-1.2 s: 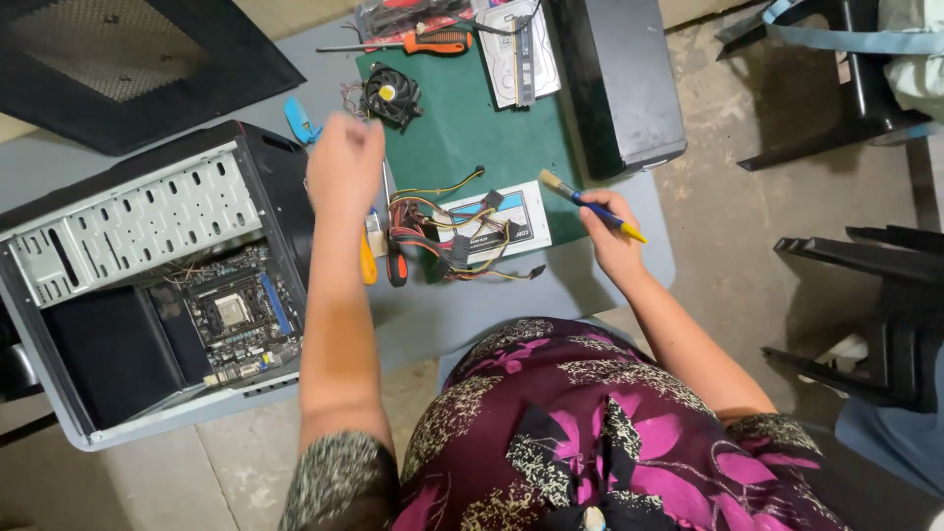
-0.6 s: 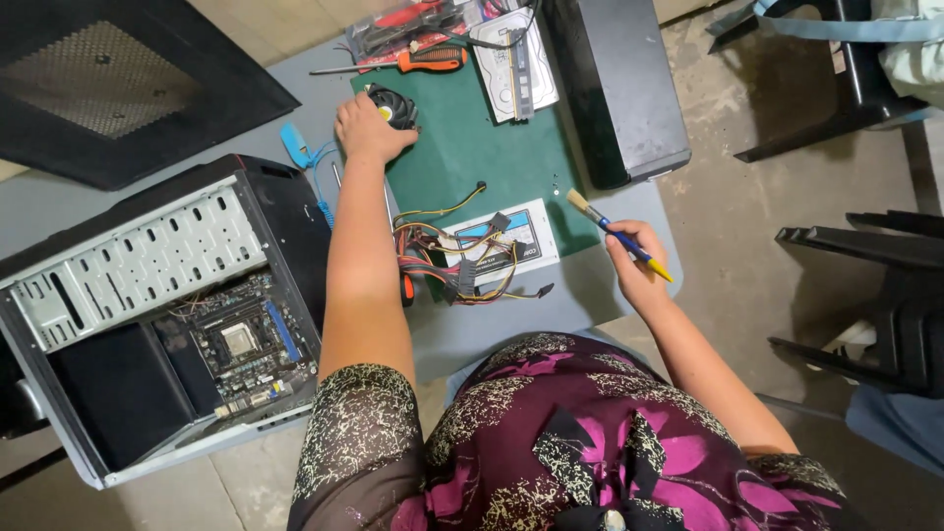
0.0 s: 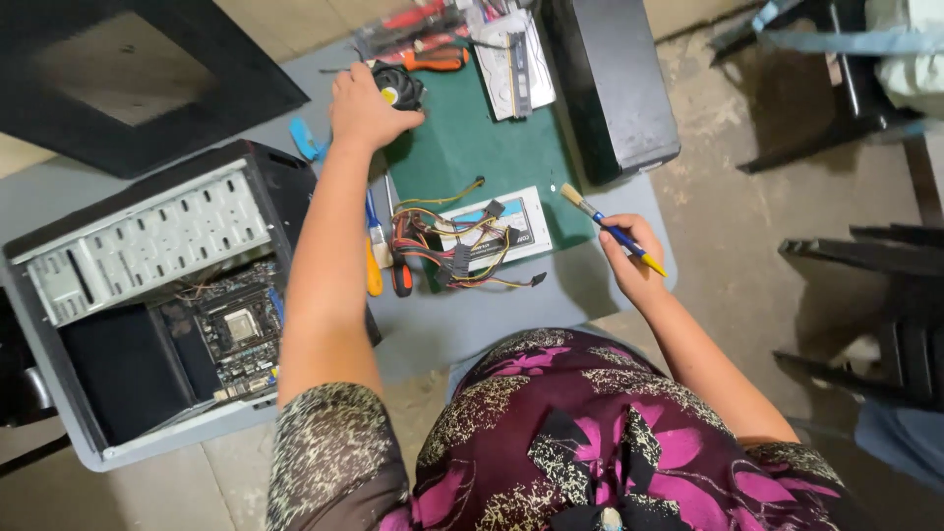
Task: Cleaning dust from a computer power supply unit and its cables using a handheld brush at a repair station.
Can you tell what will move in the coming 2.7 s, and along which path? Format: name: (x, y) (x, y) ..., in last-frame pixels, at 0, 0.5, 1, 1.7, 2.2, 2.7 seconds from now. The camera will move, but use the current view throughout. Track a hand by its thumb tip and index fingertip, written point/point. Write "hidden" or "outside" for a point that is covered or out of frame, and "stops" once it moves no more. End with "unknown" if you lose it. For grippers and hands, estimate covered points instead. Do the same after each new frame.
black CPU cooler fan with heatsink: (395, 90) (443, 187) (465, 290) (441, 318) (477, 288) (464, 274)
paintbrush with blue and yellow handle: (612, 230) (628, 207) (623, 389) (578, 477) (603, 399) (595, 333)
left hand: (420, 114)/(365, 70) (418, 200)/(454, 163) (493, 328)/(450, 258) (455, 361)/(422, 280) (491, 327)/(450, 243) (488, 316)/(454, 228)
right hand: (603, 233)/(603, 224) (628, 210)/(616, 203) (602, 385)/(575, 369) (539, 489)/(523, 463) (567, 381)/(550, 395) (499, 321)/(507, 315)

